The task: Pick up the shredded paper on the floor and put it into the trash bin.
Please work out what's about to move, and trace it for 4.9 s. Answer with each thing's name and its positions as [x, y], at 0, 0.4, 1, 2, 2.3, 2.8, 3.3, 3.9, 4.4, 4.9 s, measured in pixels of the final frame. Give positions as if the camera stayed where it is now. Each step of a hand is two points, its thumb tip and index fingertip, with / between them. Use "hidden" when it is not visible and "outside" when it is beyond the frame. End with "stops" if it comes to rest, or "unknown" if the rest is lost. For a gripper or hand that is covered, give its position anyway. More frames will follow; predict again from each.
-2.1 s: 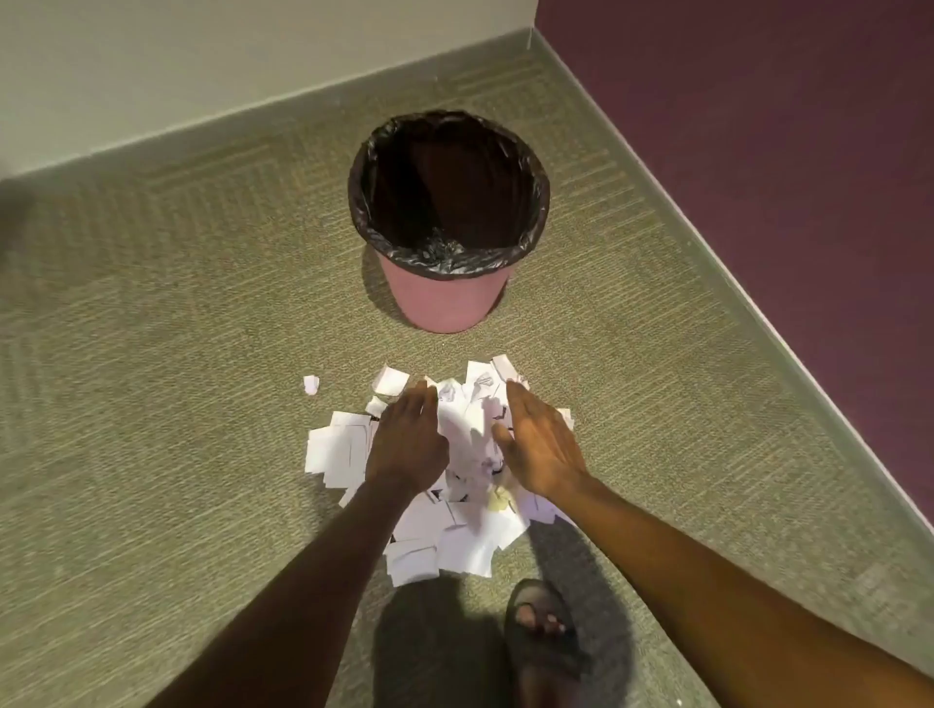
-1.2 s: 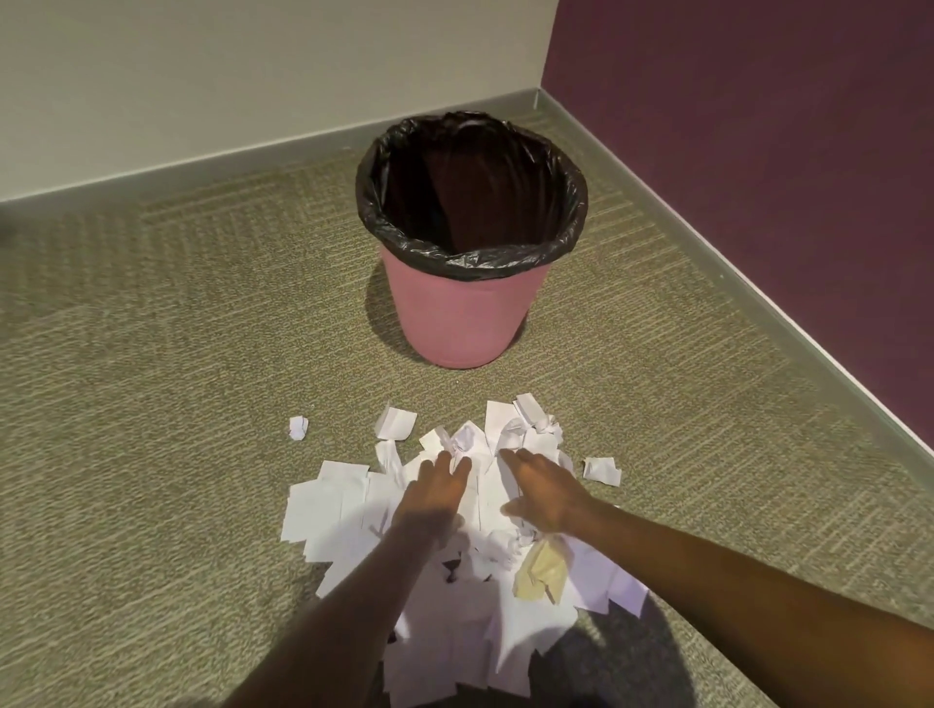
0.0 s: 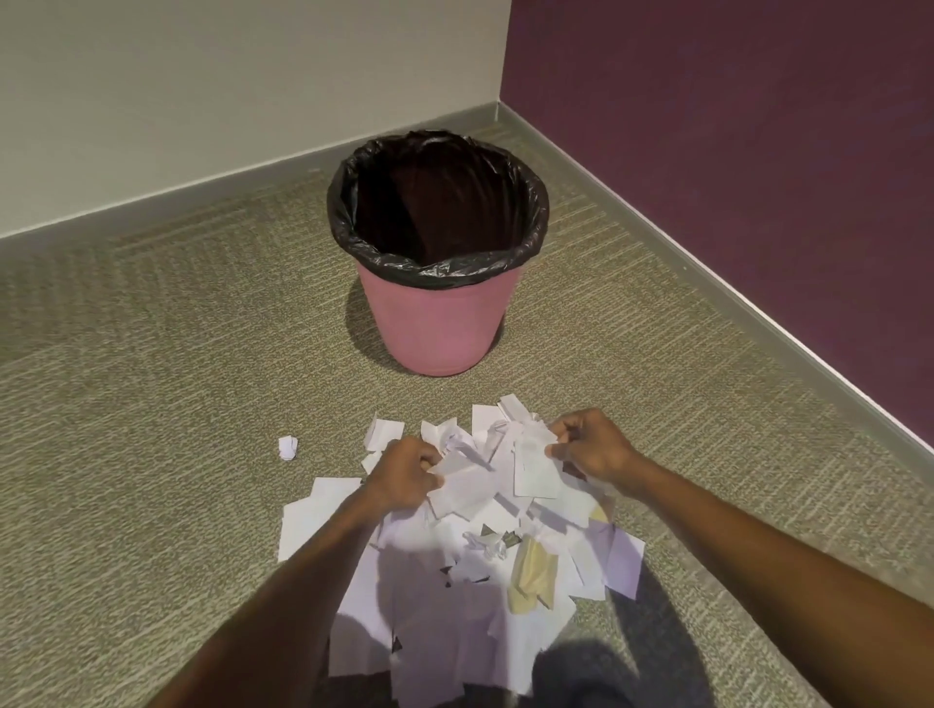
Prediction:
bunch of white paper squares: [531, 463] [525, 473] [503, 468] [476, 308] [492, 180] [470, 237] hidden hidden hidden hidden
bunch of white paper pieces: [458, 483] [448, 485] [440, 496] [346, 353] [367, 162] [405, 253] hidden hidden hidden hidden
bunch of curled white paper pieces: hidden hidden hidden hidden hidden hidden hidden [434, 509] [444, 516] [457, 531]
tan paper strip with white scraps: hidden hidden [534, 502] [534, 502] [534, 502] [534, 502] [534, 502] [534, 502] [513, 494] [527, 505]
left hand: [435, 485]/[429, 482] [458, 518]/[434, 460] [423, 503]/[435, 496] [334, 362]/[334, 357] [362, 194]/[355, 180] [415, 199]/[403, 203] [401, 333]/[398, 357] [431, 605]/[424, 532] [436, 601]/[432, 545] [416, 523]/[431, 501]
right hand: [551, 454]/[553, 449] [548, 474]/[549, 461] [538, 463]/[541, 456] [526, 309]/[524, 298] [528, 200]/[536, 192] [504, 204]/[502, 201] [513, 350]/[509, 351] [515, 501]/[527, 436] [507, 497]/[513, 464] [526, 482]/[513, 476]

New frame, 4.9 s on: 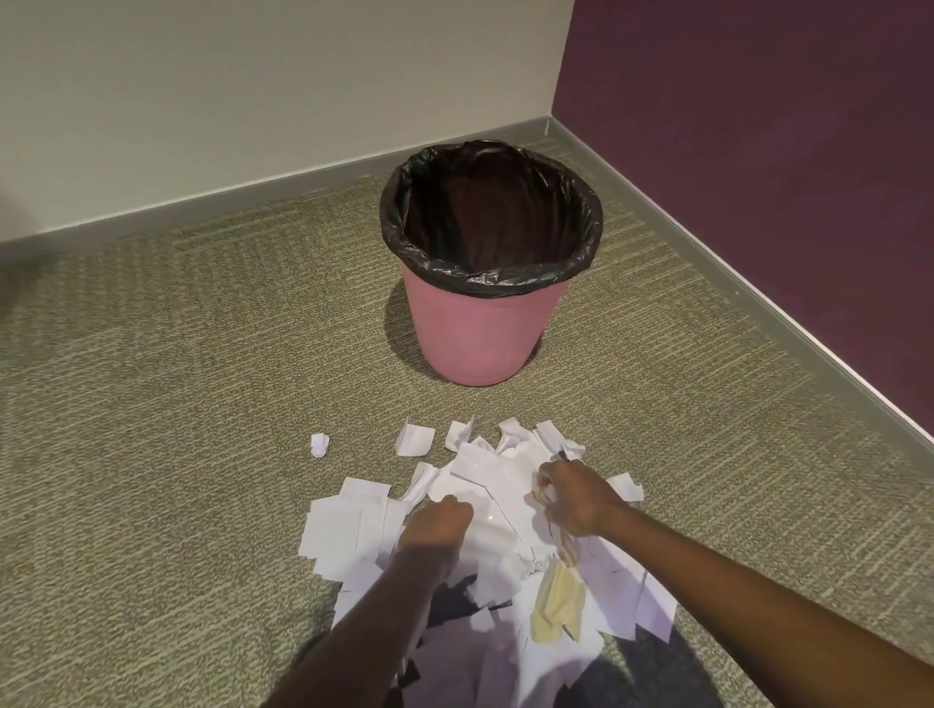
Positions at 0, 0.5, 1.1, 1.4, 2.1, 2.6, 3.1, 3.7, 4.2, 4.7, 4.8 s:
bunch of curled white paper pieces: [482, 547] [492, 512] [437, 314] [449, 159] hidden hidden hidden hidden hidden hidden hidden
tan paper strip with white scraps: [559, 528] [568, 490] [589, 318] [571, 220] [471, 279] stops
small bunch of white paper scraps: hidden hidden hidden hidden hidden hidden hidden [445, 502] [447, 480] [465, 469] [462, 470]
bunch of folded white paper scraps: hidden hidden hidden hidden hidden hidden [487, 460] [487, 460] [484, 444] [483, 431] [481, 430]
left hand: [441, 535]/[457, 514] [456, 499]/[477, 489] [423, 272]/[451, 243] [431, 140]/[448, 114] [447, 148]/[444, 171] [448, 441]/[428, 433] [458, 625]/[432, 538] [429, 582]/[438, 554] [449, 511]/[448, 531] [444, 464]/[457, 474] [448, 478]/[457, 503]
right hand: [558, 504]/[545, 496] [579, 452]/[553, 444] [609, 298]/[594, 270] [593, 209]/[585, 186] [565, 175]/[555, 175] [538, 398]/[534, 400] [524, 484]/[536, 450] [491, 492]/[495, 422] [501, 475]/[494, 439] [505, 469]/[476, 419] [502, 469]/[482, 434]

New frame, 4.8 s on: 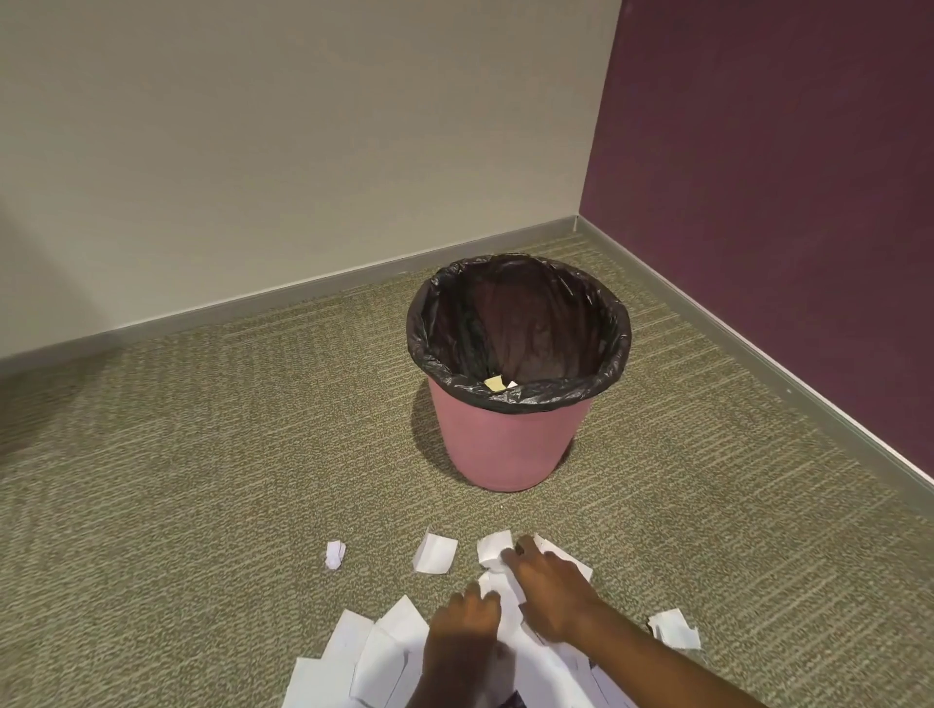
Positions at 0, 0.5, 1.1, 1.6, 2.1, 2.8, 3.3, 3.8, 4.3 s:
small bunch of white paper scraps: [485, 596] [471, 603] [470, 569] [454, 284] hidden hidden hidden hidden hidden
bunch of folded white paper scraps: [504, 562] [513, 572] [515, 549] [567, 296] [578, 374] hidden hidden hidden hidden
left hand: [468, 605]/[478, 636] [472, 637]/[486, 656] [456, 558]/[468, 585] [459, 317]/[465, 305] [510, 282]/[497, 296] [463, 566]/[448, 577] [494, 695]/[472, 589] [478, 670]/[477, 624] [481, 641]/[474, 603]
right hand: [530, 596]/[508, 551] [554, 581]/[529, 566] [561, 532]/[519, 519] [576, 314]/[566, 292] [553, 320]/[559, 311] [520, 566]/[519, 559] [541, 657]/[539, 550] [548, 642]/[533, 587] [559, 648]/[539, 642]

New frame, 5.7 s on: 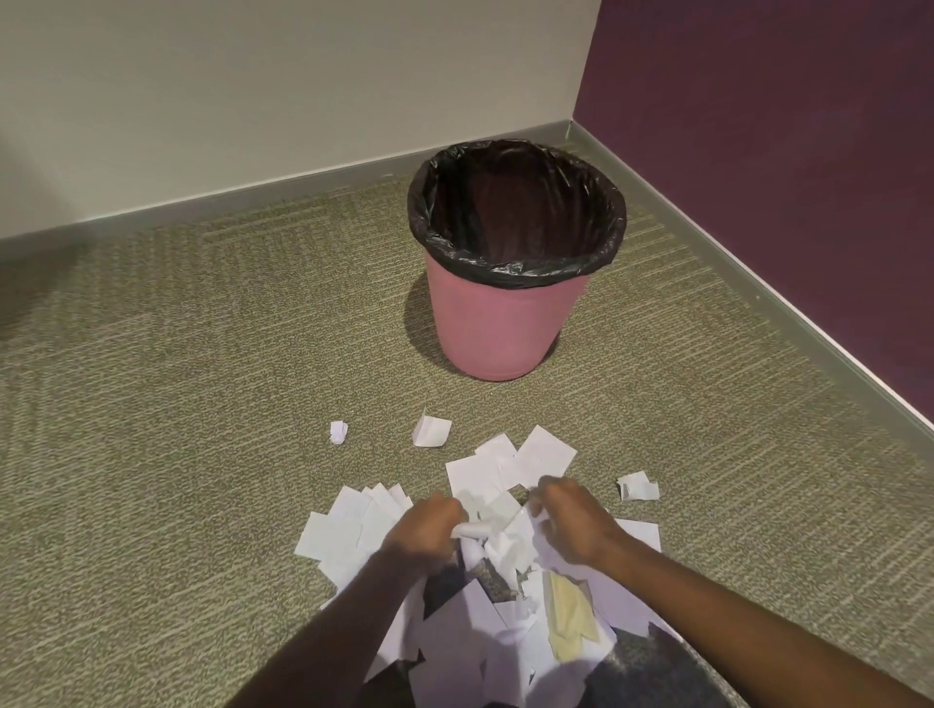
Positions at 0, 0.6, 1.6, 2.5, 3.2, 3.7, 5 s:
handful of crumpled white paper: [470, 530] [423, 236] hidden hidden hidden hidden hidden
handful of crumpled white paper: [522, 533] [563, 306] hidden hidden hidden hidden hidden
stack of white paper pieces: hidden [488, 493] [488, 493] [488, 493] [478, 520] [481, 548] [580, 508]
wad of white paper scraps: [430, 431] [430, 431] [430, 431] [430, 431] [447, 419] [462, 436] [532, 464]
small crumpled paper ball: [339, 432] [339, 432] hidden [344, 425] hidden hidden [418, 473]
left hand: [447, 535]/[452, 539] [435, 267]/[432, 258] [398, 224]/[396, 234] [347, 447]/[349, 436] [461, 465]/[461, 423] [448, 441]/[458, 430] [540, 507]/[554, 474]
right hand: [549, 512]/[535, 508] [584, 300]/[581, 286] [581, 195]/[553, 189] [512, 418]/[485, 401] [496, 549]/[472, 482] [514, 554]/[476, 532] [586, 530]/[579, 502]

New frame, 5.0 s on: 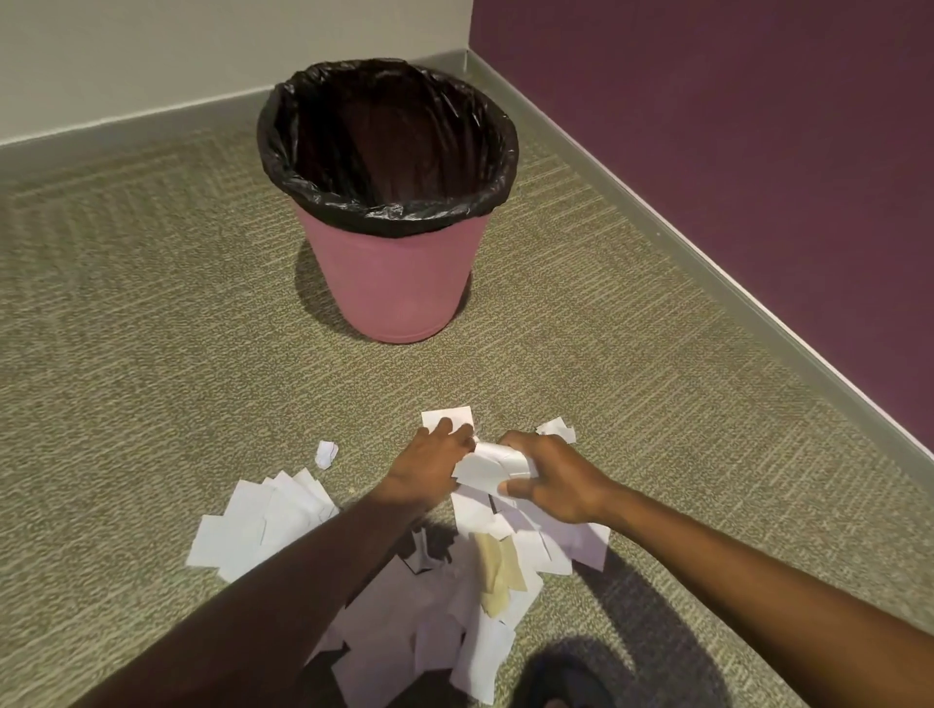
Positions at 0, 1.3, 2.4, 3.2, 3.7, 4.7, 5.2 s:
stack of white paper pieces: [493, 467] [440, 47] hidden hidden hidden hidden hidden
wad of white paper scraps: [450, 426] [458, 448] [395, 187] hidden hidden hidden hidden
folded yellow paper with white scraps: [498, 571] [498, 571] [498, 571] [498, 571] [498, 571] [469, 541] [492, 463]
bunch of flat white paper pieces: hidden hidden hidden [416, 599] [429, 609] [428, 604] [423, 520]
left hand: [460, 469]/[472, 434] [451, 459]/[459, 426] [388, 168]/[386, 190] [384, 121]/[358, 135] [473, 580]/[435, 520] [403, 596]/[405, 608] [417, 510]/[407, 497]
right hand: [504, 486]/[496, 459] [434, 71]/[459, 39] [504, 451]/[527, 417] [479, 536]/[475, 473] [471, 529]/[466, 502] [499, 565]/[451, 531] [486, 481]/[476, 432]

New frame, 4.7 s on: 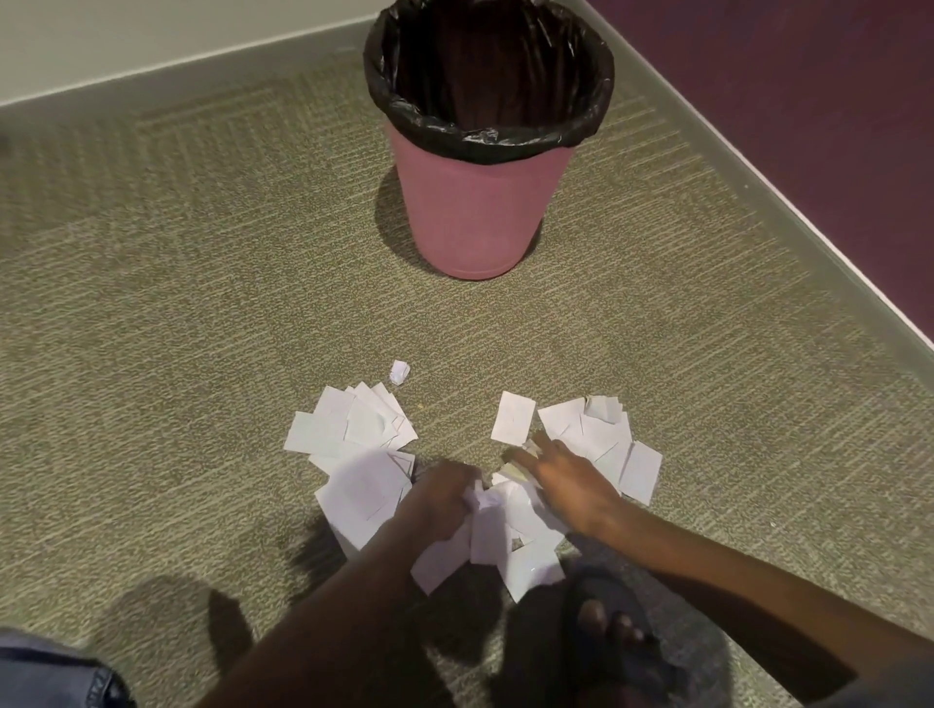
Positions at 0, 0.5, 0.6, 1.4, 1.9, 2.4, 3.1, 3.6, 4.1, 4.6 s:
folded yellow paper with white scraps: [522, 461] [553, 392] [568, 356] outside [564, 26] [558, 23] hidden hidden hidden hidden
bunch of flat white paper pieces: [482, 511] [484, 437] [476, 408] outside [495, 110] hidden hidden hidden hidden hidden
bunch of overlapping white paper squares: [352, 423] [352, 423] [352, 423] [352, 423] [352, 423] [352, 423] [352, 423] [347, 423] [346, 424] [378, 406]
stack of white paper squares: [362, 496] [362, 496] [362, 496] [362, 496] [362, 496] [362, 496] [362, 496] [362, 496] [380, 492] [377, 488]
left hand: [462, 497]/[464, 505] [483, 423]/[473, 413] [479, 393]/[472, 378] [443, 11]/outside [483, 29]/[464, 20] [457, 24]/[454, 0] [353, 364]/[328, 334] [383, 489]/[317, 409] [378, 486]/[341, 444] [362, 481]/[351, 465]
right hand: [550, 484]/[508, 450] [546, 406]/[541, 361] [556, 375]/[553, 325] [551, 24]/outside [532, 35]/[562, 18] [548, 0]/[550, 11] [459, 281]/[461, 287] [386, 448]/[352, 379] [385, 432]/[356, 392] [398, 394]/[389, 369]

